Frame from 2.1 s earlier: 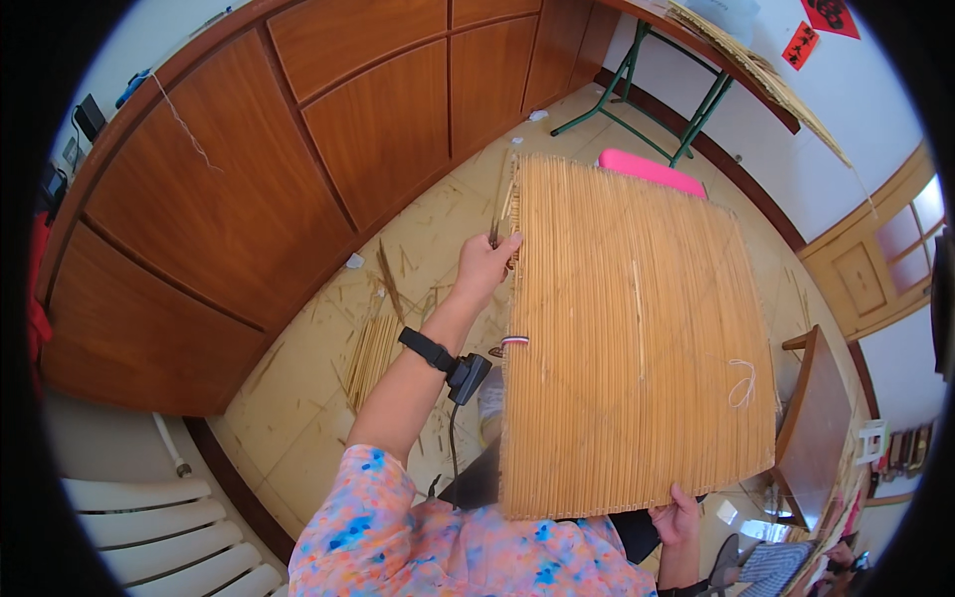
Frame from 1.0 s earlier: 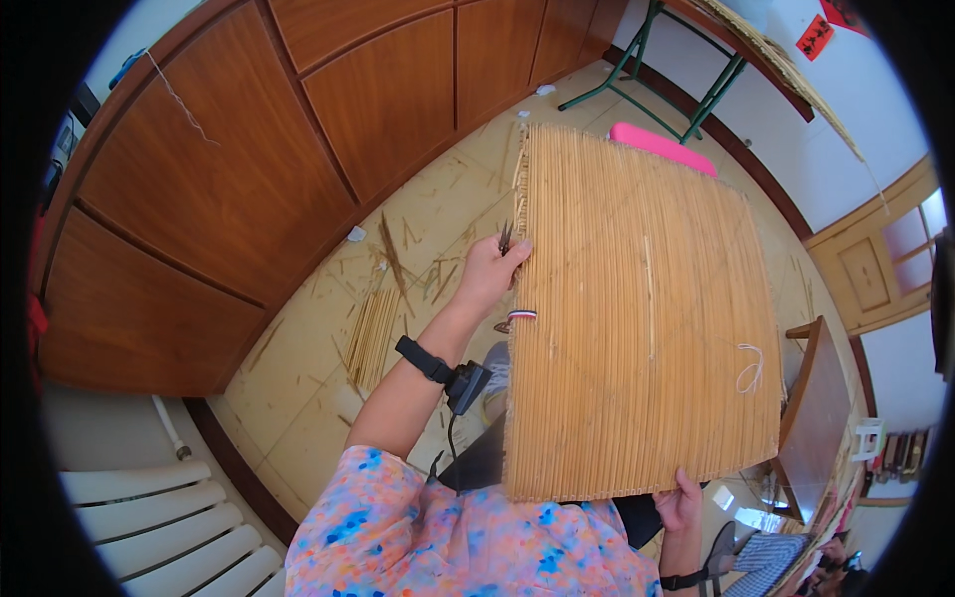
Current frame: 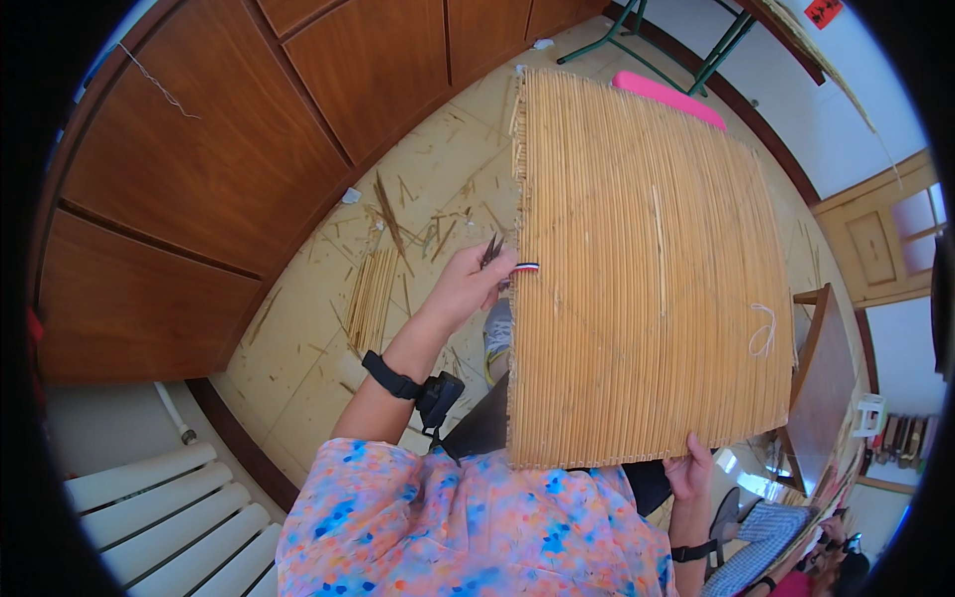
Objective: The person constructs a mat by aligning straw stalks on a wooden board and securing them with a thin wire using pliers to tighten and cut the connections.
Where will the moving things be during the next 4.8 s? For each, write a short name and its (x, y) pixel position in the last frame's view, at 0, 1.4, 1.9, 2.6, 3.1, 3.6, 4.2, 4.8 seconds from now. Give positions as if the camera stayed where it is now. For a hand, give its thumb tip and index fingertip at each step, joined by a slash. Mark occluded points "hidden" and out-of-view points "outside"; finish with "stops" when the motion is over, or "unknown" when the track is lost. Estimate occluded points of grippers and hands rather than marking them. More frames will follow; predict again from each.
small metal snips: (489, 254) (471, 284) (483, 291) (486, 293) (467, 288) (511, 362) (501, 332) (515, 325)
red, white and blue striped ribbon: (524, 269) (516, 307) (528, 312) (521, 294) (516, 304) (534, 317) (532, 327) (534, 327)
left hand: (515, 254)/(511, 271) (495, 292)/(497, 295) (509, 303)/(513, 301) (505, 295)/(499, 283) (499, 301)/(495, 300) (530, 369)/(526, 355) (507, 338)/(501, 320) (510, 333)/(509, 319)
right hand: (693, 435)/(684, 413) (729, 412)/(731, 421) (553, 305)/(542, 287) (532, 293)/(528, 286) (541, 335)/(541, 324) (530, 339)/(527, 351) (538, 332)/(526, 324) (537, 337)/(523, 322)

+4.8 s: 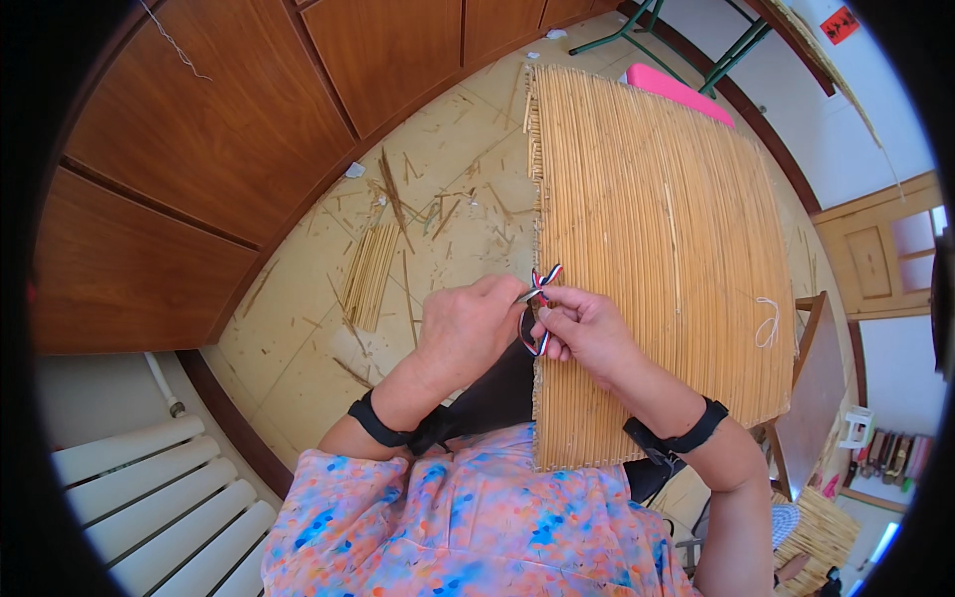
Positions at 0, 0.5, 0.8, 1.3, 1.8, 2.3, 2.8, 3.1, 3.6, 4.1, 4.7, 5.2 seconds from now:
small metal snips: (522, 298) (500, 300) (506, 285) (521, 297) (522, 296) (523, 299) (512, 297) (516, 302) (516, 297) stops

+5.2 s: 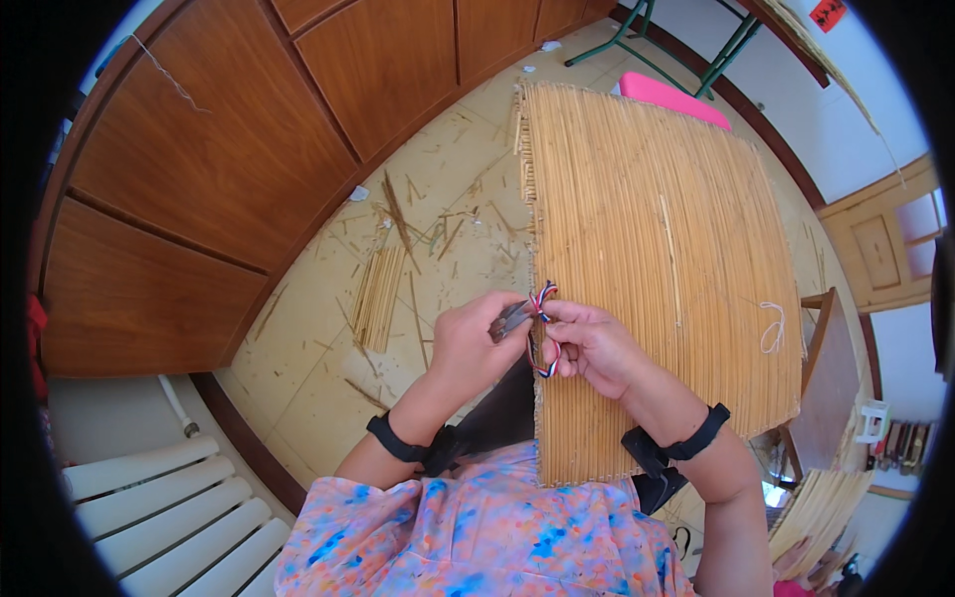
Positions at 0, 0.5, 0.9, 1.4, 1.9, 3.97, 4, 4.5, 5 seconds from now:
small metal snips: (510, 319) (525, 315) (524, 316) (508, 312) (523, 315) (530, 306) (529, 306) (514, 291) (503, 298)
left hand: (525, 324)/(520, 304) (533, 325)/(527, 303) (524, 327)/(524, 304) (518, 320)/(516, 302) (529, 320)/(525, 304) (534, 310)/(533, 294) (534, 311)/(534, 295) (533, 301)/(533, 295) (516, 308)/(513, 283)
right hand: (551, 327)/(527, 313) (542, 330)/(524, 327) (539, 334)/(519, 326) (533, 335)/(533, 334) (538, 324)/(532, 320) (560, 308)/(557, 299) (560, 308)/(556, 299) (551, 304)/(547, 302) (542, 307)/(537, 304)

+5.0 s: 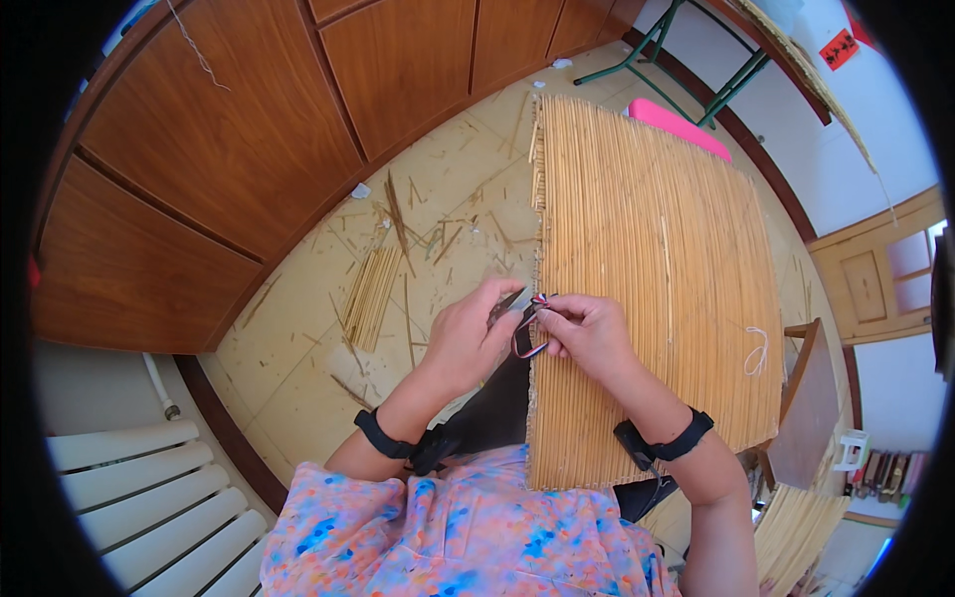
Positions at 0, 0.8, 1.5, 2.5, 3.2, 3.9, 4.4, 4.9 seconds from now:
small metal snips: (504, 304) (527, 318) (516, 314) (513, 317) (520, 315) (513, 308) (484, 295) (479, 298)
left hand: (516, 315)/(514, 290) (524, 329)/(527, 303) (517, 323)/(520, 300) (525, 319)/(526, 306) (533, 315)/(536, 304) (531, 311)/(533, 303) (504, 296)/(507, 295) (501, 303)/(502, 297)
right hand: (541, 316)/(535, 313) (543, 315)/(538, 311) (545, 319)/(538, 318) (547, 321)/(548, 313) (557, 312)/(556, 312) (548, 310)/(548, 316) (522, 307)/(523, 318) (517, 305)/(519, 315)

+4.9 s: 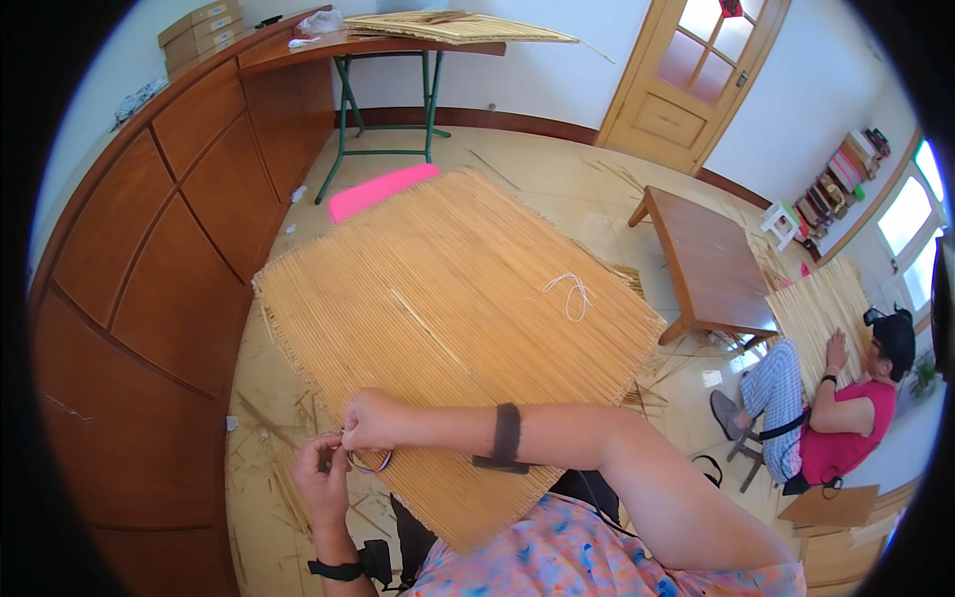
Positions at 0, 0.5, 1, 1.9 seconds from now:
small metal snips: (325, 458) (344, 449) stops
red, white and blue striped ribbon: (366, 460) (378, 460) (368, 441) (364, 437)
right hand: (349, 443)/(357, 448) (358, 440)/(361, 441) (371, 437)/(367, 428) (374, 444)/(371, 434)

